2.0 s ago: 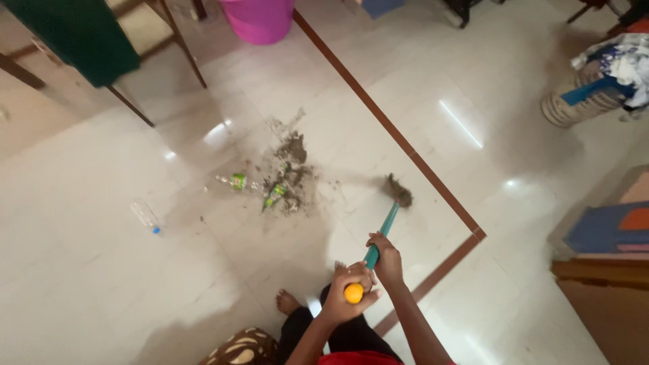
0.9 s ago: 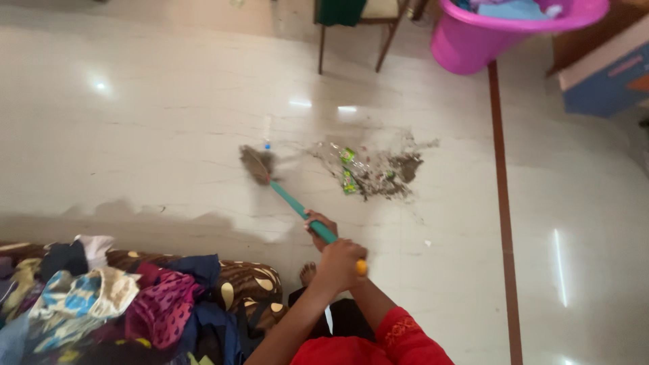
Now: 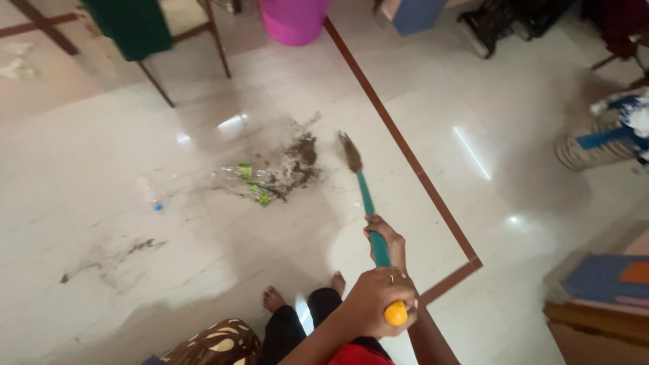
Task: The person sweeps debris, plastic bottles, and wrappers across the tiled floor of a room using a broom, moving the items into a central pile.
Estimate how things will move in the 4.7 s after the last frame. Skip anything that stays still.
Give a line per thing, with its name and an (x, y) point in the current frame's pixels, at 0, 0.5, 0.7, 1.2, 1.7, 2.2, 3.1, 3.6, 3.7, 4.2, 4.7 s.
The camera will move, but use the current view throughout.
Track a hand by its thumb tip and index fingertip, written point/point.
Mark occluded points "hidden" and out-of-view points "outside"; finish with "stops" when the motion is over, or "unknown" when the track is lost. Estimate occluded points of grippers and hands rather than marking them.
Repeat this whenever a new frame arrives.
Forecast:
broom with teal handle: (368, 208) (345, 231) (315, 221) (182, 251) (32, 303) (53, 308) (232, 252) (258, 272) (227, 281) (138, 280) (173, 312)
clear bottle with green label: (240, 171) (240, 171) (240, 171) (218, 171) (200, 179) stops
green wrapper: (261, 194) (261, 194) (261, 194) (152, 210) (34, 217) stops
left hand: (414, 313)/(404, 309) (373, 297)/(371, 292) (340, 284)/(336, 282) (249, 288)/(242, 287) (181, 289)/(168, 292) (206, 318)/(195, 313) (217, 340)/outside (297, 295)/(290, 295) (284, 299)/(280, 296) (282, 334)/(275, 321) (247, 319)/(240, 317)
right hand: (370, 234)/(366, 229) (349, 250)/(345, 245) (321, 241)/(314, 241) (208, 256)/(205, 265) (95, 296)/(84, 290) (113, 301)/(104, 297) (260, 255)/(240, 243) (272, 275)/(264, 269) (241, 289)/(238, 281) (189, 283)/(183, 270) (199, 307)/(201, 301)

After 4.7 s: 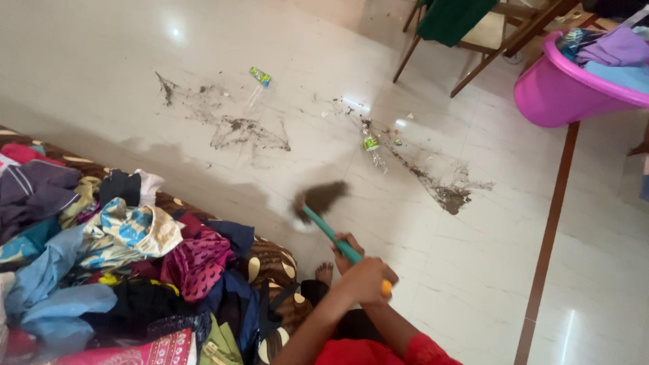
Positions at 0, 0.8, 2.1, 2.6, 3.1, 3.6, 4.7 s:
broom with teal handle: (330, 233) (540, 318) (417, 145) (367, 84) (527, 140) (489, 215) (502, 68)
clear bottle with blue cap: (257, 96) (257, 96) (257, 96) (291, 18) (292, 25) stops
clear bottle with green label: (373, 148) (373, 148) (411, 112) (298, 28) outside stops
green wrapper: (260, 75) (260, 75) (260, 75) (285, 1) (304, 0) stops
pile of dirt and debris: (446, 195) (446, 195) (417, 118) (294, 49) (324, 57) stops
left hand: (385, 297)/(382, 290) outside (422, 199)/(424, 195) (435, 147)/(433, 141) (559, 218)/(558, 210) (493, 248)/(493, 245) (504, 130)/(475, 118)
right hand: (332, 244)/(338, 241) (513, 339)/(528, 339) (398, 165)/(403, 157) (362, 108)/(368, 102) (495, 170)/(504, 158) (465, 231)/(472, 222) (430, 136)/(450, 116)

